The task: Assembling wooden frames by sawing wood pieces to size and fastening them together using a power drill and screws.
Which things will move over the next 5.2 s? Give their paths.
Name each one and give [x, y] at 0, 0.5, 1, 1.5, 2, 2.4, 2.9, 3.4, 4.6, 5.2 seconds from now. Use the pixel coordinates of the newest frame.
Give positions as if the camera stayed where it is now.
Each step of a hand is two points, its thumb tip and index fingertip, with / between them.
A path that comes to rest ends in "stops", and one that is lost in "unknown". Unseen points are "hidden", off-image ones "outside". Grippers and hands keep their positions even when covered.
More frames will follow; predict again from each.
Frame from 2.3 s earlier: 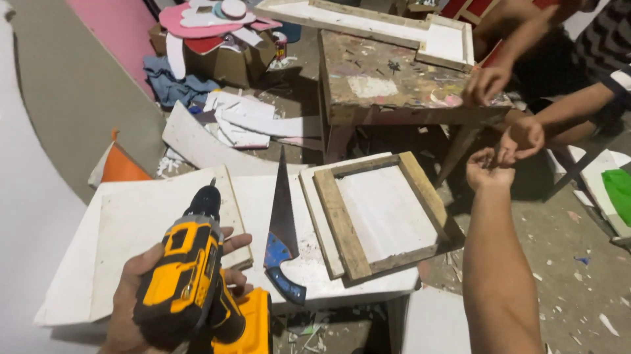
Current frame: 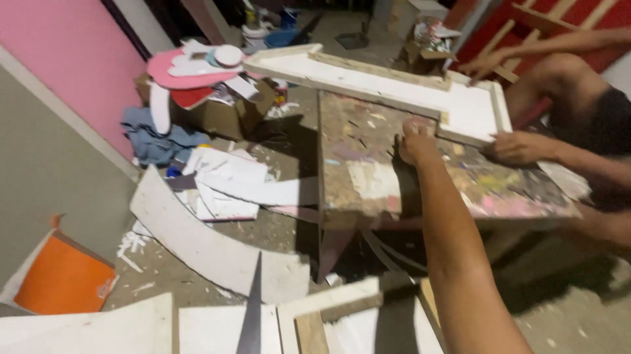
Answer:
handful of black screws: hidden [429, 132] outside stops
right hand: [402, 144]/[406, 126] [428, 135]/[428, 132] [407, 236]/[402, 236] [402, 247]/[409, 239] outside outside outside outside outside outside

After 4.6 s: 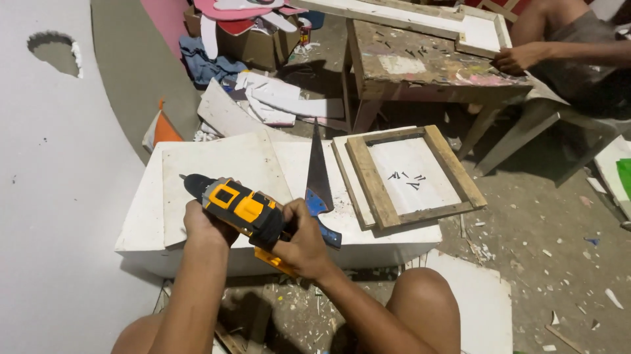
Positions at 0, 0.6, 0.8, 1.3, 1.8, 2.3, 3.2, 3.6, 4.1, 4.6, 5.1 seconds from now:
yellow and black cordless drill: [245, 216] [298, 195] [309, 189] [343, 172] [343, 179] [343, 190] [302, 199] [314, 198] [325, 199] [331, 201] [322, 205]
single black screw: hidden [202, 187] [195, 188] [225, 186] [236, 194] [244, 204] [249, 201] hidden hidden hidden hidden
left hand: [248, 190]/[247, 183] [204, 191]/[207, 184] [199, 191]/[201, 185] [233, 187]/[230, 184] [241, 194]/[243, 195] [250, 203]/[253, 201] [247, 208]/[255, 203] [254, 205]/[256, 202] stops
right hand: [256, 241]/[279, 222] [281, 208]/[294, 199] [290, 197]/[304, 188] [335, 171]/[337, 162] [333, 183]/[334, 165] [329, 191]/[341, 180] [291, 214]/[294, 202] [303, 209]/[305, 196] [316, 209]/[322, 196] [323, 211]/[326, 198] [312, 216]/[316, 202]

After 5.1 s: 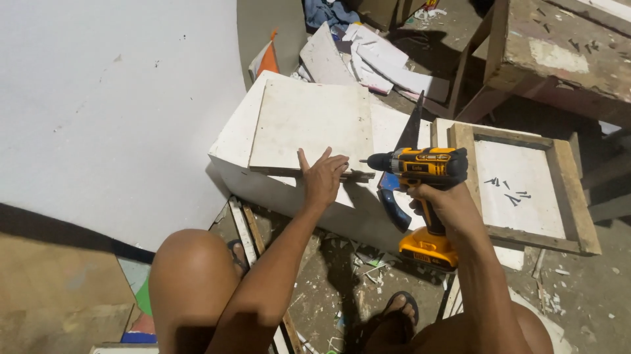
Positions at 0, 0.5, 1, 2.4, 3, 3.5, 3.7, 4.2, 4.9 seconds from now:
yellow and black cordless drill: [424, 187] [420, 183] [442, 179] [412, 157] [404, 151] [397, 138] [390, 131] [379, 122] [376, 116]
left hand: [346, 164]/[348, 161] [347, 166]/[349, 162] [341, 164]/[344, 163] [340, 165]/[343, 162] [337, 166]/[344, 160] [332, 174]/[343, 165] [332, 175]/[339, 171] [332, 179]/[334, 182] [327, 181]/[328, 175]
right hand: [410, 194]/[417, 182] [404, 191]/[410, 178] [439, 174]/[437, 169] [400, 170]/[400, 159] [394, 167]/[396, 160] [391, 158]/[392, 149] [390, 151]/[389, 142] [383, 146]/[385, 143] [386, 148]/[387, 151]

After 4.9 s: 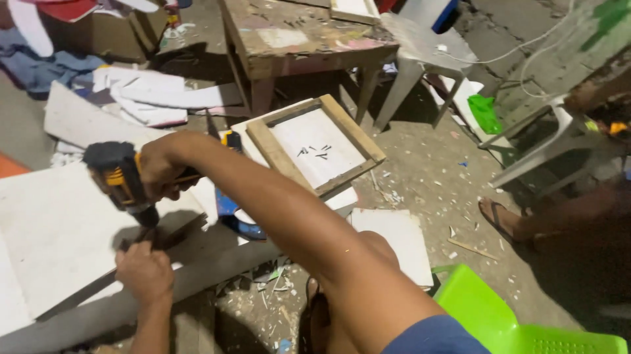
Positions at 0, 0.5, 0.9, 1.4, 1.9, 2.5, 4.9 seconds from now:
yellow and black cordless drill: [126, 179] [111, 194] [103, 195] [102, 194] [101, 194] [93, 203] [111, 193]
left hand: [155, 255]/[152, 247] [153, 257]/[154, 247] [147, 266]/[141, 271] [145, 261]/[143, 263] [146, 262]/[144, 252] [145, 256]/[146, 253] unknown
right hand: [164, 200]/[169, 201] [161, 208]/[159, 203] [155, 208]/[155, 211] [159, 200]/[157, 205] [156, 204]/[152, 208] [151, 206]/[149, 209] [162, 203]/[163, 207]

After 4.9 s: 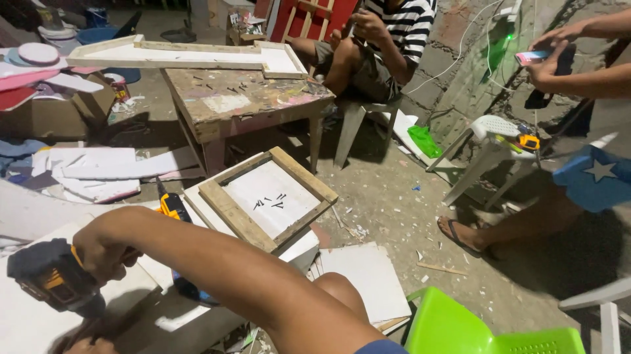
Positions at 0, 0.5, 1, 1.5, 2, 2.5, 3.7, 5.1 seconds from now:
yellow and black cordless drill: [59, 275] [75, 270] [76, 262] [105, 256] [94, 263] [68, 268] [69, 274] [76, 271]
single black screw: hidden hidden [109, 306] [108, 312] [110, 312] [98, 318] [111, 316] [110, 318]
right hand: [116, 277]/[117, 281] [123, 276]/[113, 267] [112, 276]/[105, 267] [131, 280]/[129, 266] [127, 282]/[126, 268] [102, 282]/[90, 279] [108, 286]/[100, 277] [120, 276]/[103, 277]

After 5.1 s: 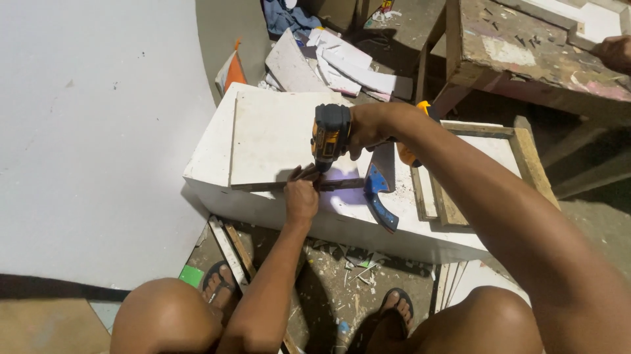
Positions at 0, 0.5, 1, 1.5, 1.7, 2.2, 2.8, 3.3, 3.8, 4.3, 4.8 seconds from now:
yellow and black cordless drill: [336, 133] [339, 138] [335, 138] [327, 138] [334, 138] [334, 140] [334, 139] [330, 143] [328, 145] [339, 148] [337, 149]
left hand: [313, 178]/[322, 174] [300, 189]/[311, 176] [299, 186]/[306, 179] [300, 186]/[307, 177] [300, 186]/[306, 179] [300, 186]/[307, 176] [300, 183]/[308, 176] [301, 184]/[307, 176] [298, 183]/[306, 172] [302, 190]/[307, 169] [307, 186]/[303, 167]
right hand: [357, 155]/[345, 148] [360, 161]/[351, 152] [355, 156]/[342, 151] [351, 159]/[341, 151] [359, 157]/[350, 148] [358, 162]/[349, 150] [354, 163]/[346, 150] [346, 166]/[342, 154] [347, 165]/[344, 151] [358, 169]/[354, 152] [357, 165]/[353, 149]

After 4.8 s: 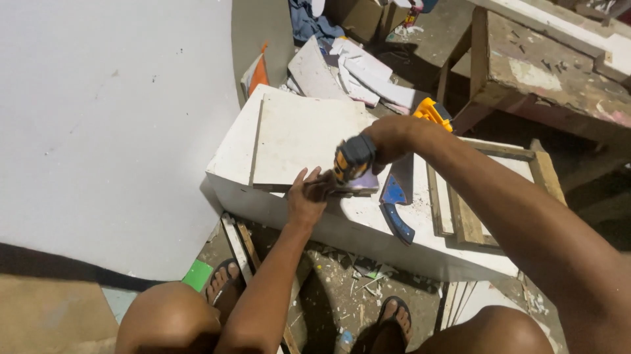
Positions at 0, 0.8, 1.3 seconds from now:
yellow and black cordless drill: [357, 157] [382, 144] [471, 205]
left hand: [323, 191]/[320, 173] [314, 175]/[311, 169] [237, 178]/[246, 193]
right hand: [376, 175]/[373, 159] [393, 164]/[379, 144] [464, 199]/[458, 196]

